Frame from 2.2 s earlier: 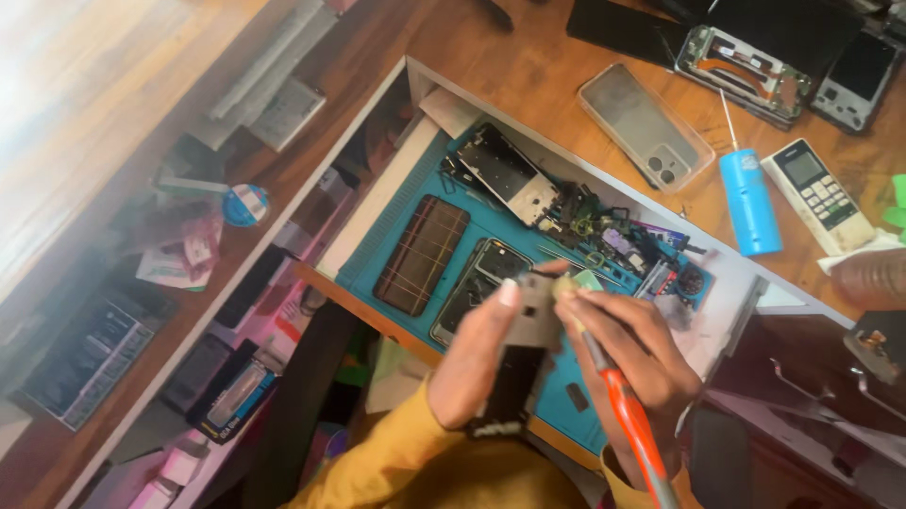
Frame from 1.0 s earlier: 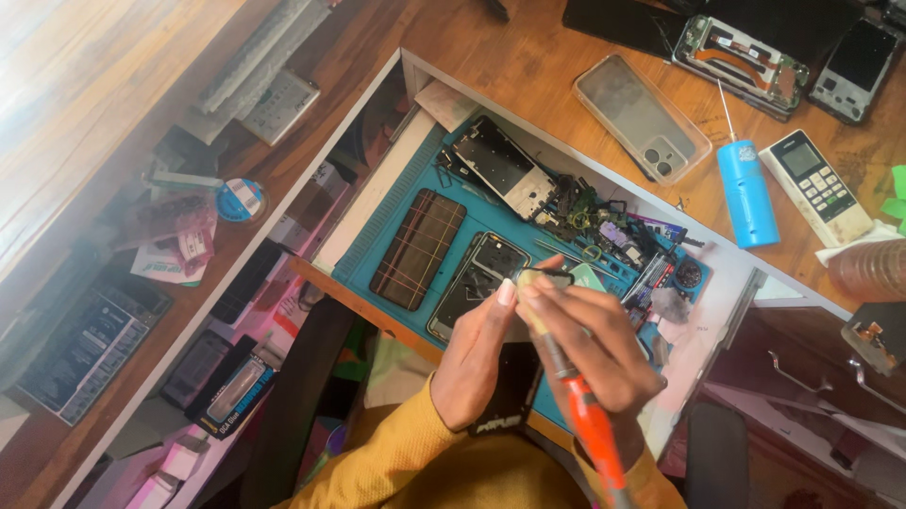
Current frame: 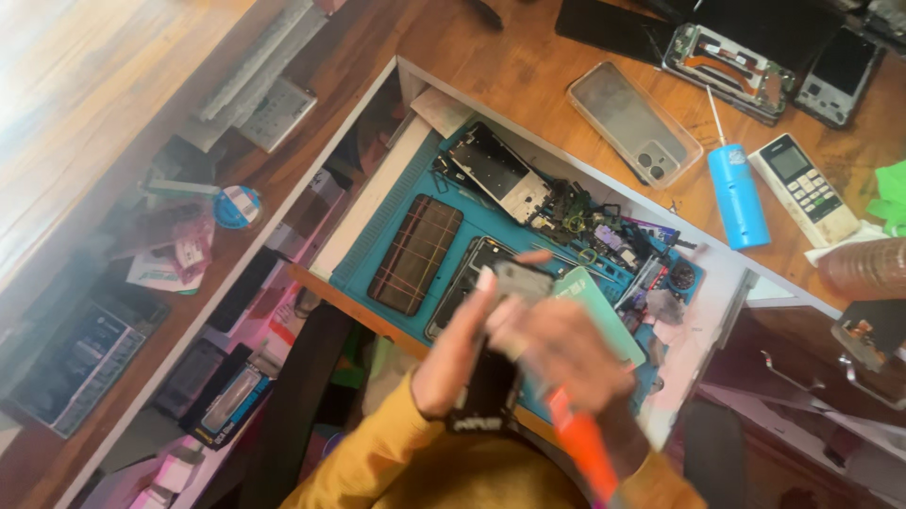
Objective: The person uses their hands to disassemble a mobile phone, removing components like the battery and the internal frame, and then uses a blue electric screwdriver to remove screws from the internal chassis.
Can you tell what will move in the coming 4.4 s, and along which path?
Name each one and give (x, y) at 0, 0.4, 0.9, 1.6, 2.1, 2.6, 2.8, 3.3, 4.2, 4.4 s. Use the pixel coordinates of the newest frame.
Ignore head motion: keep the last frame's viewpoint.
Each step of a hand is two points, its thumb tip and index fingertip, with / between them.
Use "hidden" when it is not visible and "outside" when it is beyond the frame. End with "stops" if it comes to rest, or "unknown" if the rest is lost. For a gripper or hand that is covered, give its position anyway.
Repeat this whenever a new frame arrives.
phone chassis with silver plate and black patch: (493, 353) (492, 338) (468, 302) (513, 318) (471, 312) (482, 315) (468, 303) (478, 295) (450, 337) (435, 332)
red-handled brush: (566, 417) (588, 343) (560, 398) (633, 368) (726, 322) (725, 335) (713, 329) stops
large black touchscreen phone: (764, 28) (764, 28) (764, 28) (764, 28) (764, 28) (764, 28) (764, 28) (764, 28) outside outside
left hand: (478, 275)/(535, 261) (470, 253)/(534, 260) (417, 229)/(473, 194) (484, 273)/(526, 228) (416, 232)/(485, 204) (423, 241)/(470, 206) (398, 239)/(453, 203) (403, 236)/(497, 227) (390, 285)/(481, 300) (377, 284)/(466, 294)
right hand: (516, 352)/(498, 325) (522, 294)/(509, 271) (524, 386)/(509, 373) (547, 284)/(561, 277) (655, 343)/(678, 343) (696, 360)/(713, 366) (698, 358)/(715, 371) (717, 338)/(726, 345) (751, 34)/outside (756, 39)/(792, 7)

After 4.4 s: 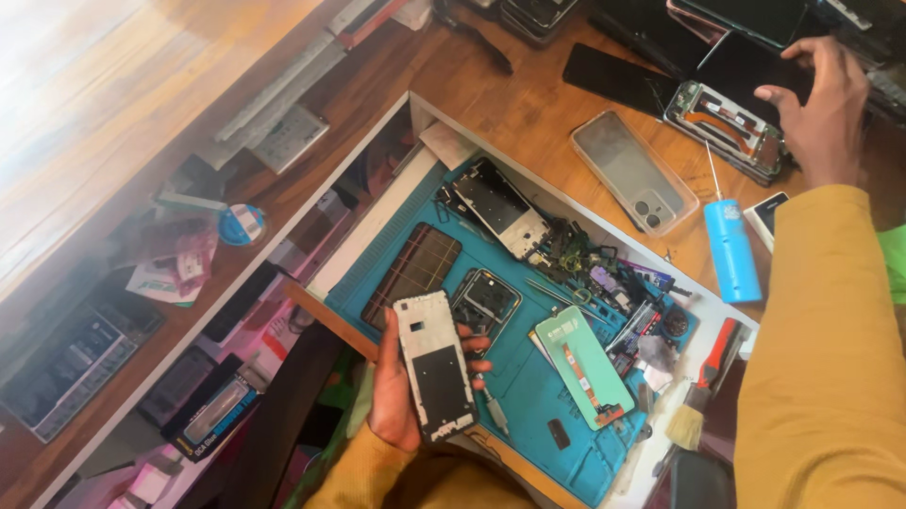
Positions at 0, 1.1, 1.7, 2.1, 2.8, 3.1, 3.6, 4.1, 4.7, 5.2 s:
phone chassis with silver plate and black patch: (433, 365) (435, 357) (434, 357) (433, 357) (431, 360) (431, 358) (428, 361) (431, 359) (428, 356) (429, 337)
large black touchscreen phone: (753, 71) (764, 74) (759, 71) (770, 68) (759, 81) (766, 93) stops
left hand: (379, 313)/(466, 329) (382, 305)/(462, 323) (382, 306)/(460, 322) (383, 306)/(460, 323) (381, 308)/(459, 325) (380, 307)/(457, 323) (381, 310)/(458, 323) (383, 308)/(460, 322) (383, 304)/(461, 318) (394, 298)/(458, 287)
right hand: (762, 102)/(797, 75) (775, 99)/(798, 74) (794, 93)/(796, 68) (779, 101)/(806, 67) (767, 95)/(831, 35) (771, 100)/(840, 36) (726, 173)/(742, 121) (694, 102)/(695, 83) (683, 134)/(690, 131) (766, 475)/(779, 461)

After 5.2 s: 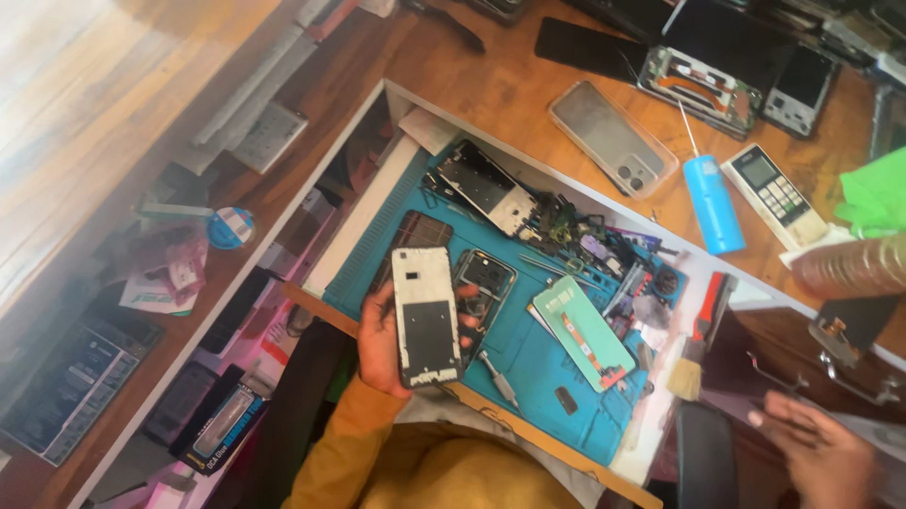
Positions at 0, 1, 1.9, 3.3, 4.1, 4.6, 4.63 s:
phone chassis with silver plate and black patch: (426, 317) (461, 329) (481, 322) (581, 318) (639, 338) (561, 351) (555, 350)
green-backed phone display panel: (585, 334) (558, 341) (592, 390) stops
left hand: (387, 282)/(449, 265) (424, 295)/(467, 271) (442, 286)/(505, 280) (517, 301)/(566, 254) (561, 349)/(551, 331) (562, 360)/(562, 309) (562, 356)/(560, 308)
right hand: (761, 415)/(771, 401) (545, 371)/(578, 302) (662, 390)/(695, 331) (632, 409)/(649, 318) (717, 343)/(718, 297) (610, 319)/(609, 284) (605, 318)/(604, 283)

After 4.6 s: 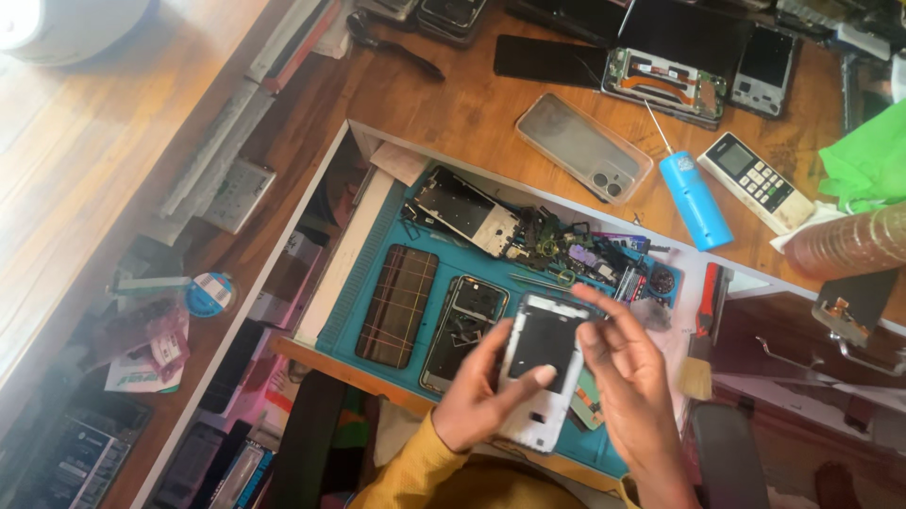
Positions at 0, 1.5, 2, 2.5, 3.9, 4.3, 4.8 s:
phone chassis with silver plate and black patch: (542, 372) (397, 334) (472, 336) (497, 332) (420, 360) (407, 358) (407, 355)
green-backed phone display panel: (587, 399) (563, 400) (584, 407) stops
white phone battery with yellow edge: hidden (546, 328) (593, 313) (516, 349) (426, 367) (415, 366) (414, 363)
left hand: (549, 378)/(543, 327) (389, 340)/(384, 291) (440, 335)/(508, 265) (451, 293)/(519, 277) (436, 342)/(432, 306) (421, 336)/(418, 304) (419, 330)/(425, 313)
right hand: (586, 333)/(582, 296) (541, 344)/(569, 308) (586, 312)/(597, 293) (524, 346)/(531, 299) (475, 262)/(494, 211) (465, 244)/(474, 178) (480, 219)/(469, 192)

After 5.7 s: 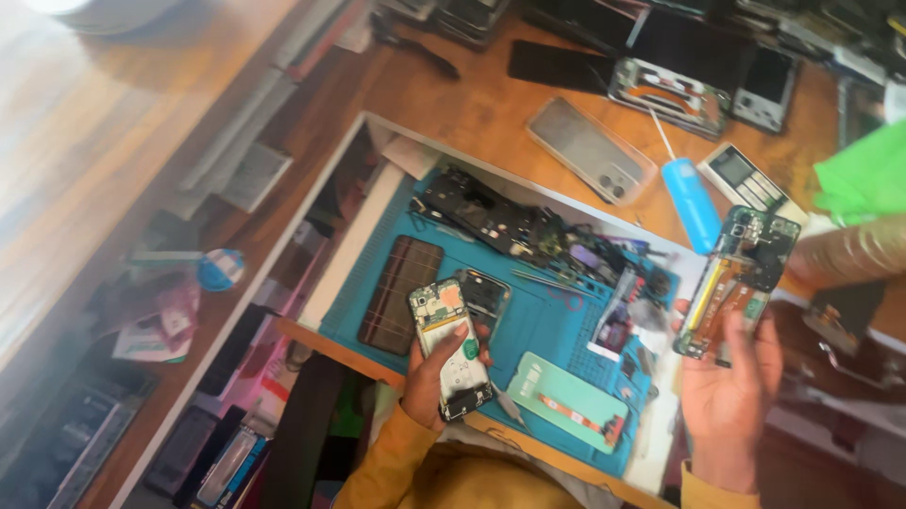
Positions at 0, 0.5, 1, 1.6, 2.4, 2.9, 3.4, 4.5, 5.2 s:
phone chassis with silver plate and black patch: (450, 348) (545, 357) (595, 399) (576, 391) stops
white phone battery with yellow edge: (454, 359) (544, 366) (558, 377) (574, 390) stops
phone chassis with black plate and orange flex cables: (738, 286) (715, 308) (677, 309) (660, 321) (630, 323) (620, 314) (630, 314) (577, 298) (558, 291)
left hand: (460, 327)/(469, 317) (548, 338)/(531, 296) (595, 369)/(579, 299) (579, 333)/(581, 308) (477, 260)/(481, 238) (494, 228)/(503, 212) (544, 296)/(536, 256) (528, 306)/(588, 260) (514, 293)/(557, 256)
right hand: (735, 315)/(739, 289) (695, 336)/(698, 306) (668, 336)/(677, 303) (655, 344)/(660, 314) (631, 344)/(633, 319) (621, 332)/(623, 308) (626, 338)/(627, 311) (626, 372)/(589, 351) (603, 355)/(596, 361)

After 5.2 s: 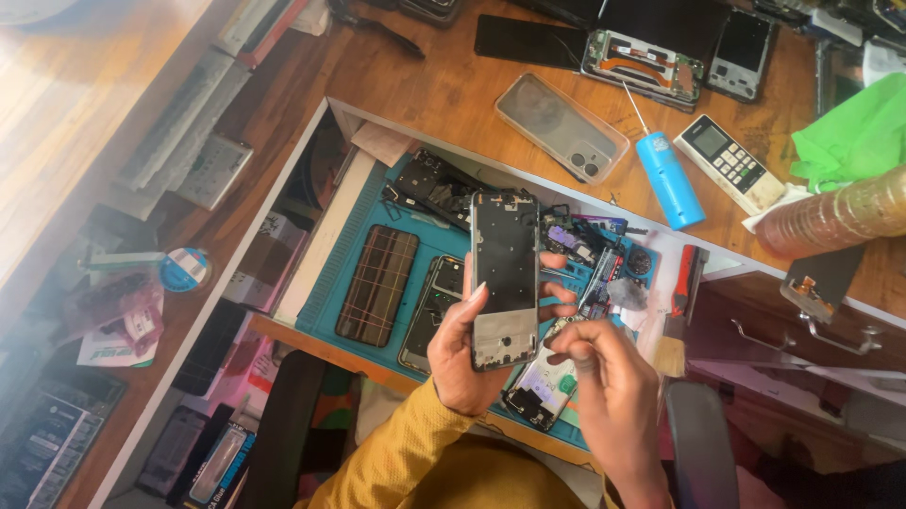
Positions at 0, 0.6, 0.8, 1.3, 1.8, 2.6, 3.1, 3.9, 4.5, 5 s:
phone chassis with black plate and orange flex cables: (505, 280) (446, 282) (441, 285) (436, 286) (451, 294) (479, 320) (526, 375) (512, 306) (466, 311) (411, 293)
blue electric screwdriver: (668, 180) (668, 180) (668, 180) (668, 180) (668, 180) (668, 180) (668, 180) (668, 180) (658, 164) (648, 385)
left hand: (475, 282)/(520, 242) (408, 281)/(466, 231) (403, 284)/(458, 233) (381, 278)/(452, 232) (395, 287)/(471, 236) (415, 298)/(513, 262) (454, 332)/(522, 282) (480, 307)/(470, 217) (386, 268)/(431, 247) (320, 264)/(373, 249)
right hand: (572, 340)/(567, 346) (553, 304)/(545, 297) (557, 308)/(549, 294) (748, 353)/(744, 342) (557, 352)/(543, 322) (602, 326)/(591, 317) (571, 316)/(559, 293) (577, 309)/(580, 275) (646, 172)/(676, 159) (669, 357)/(605, 350)

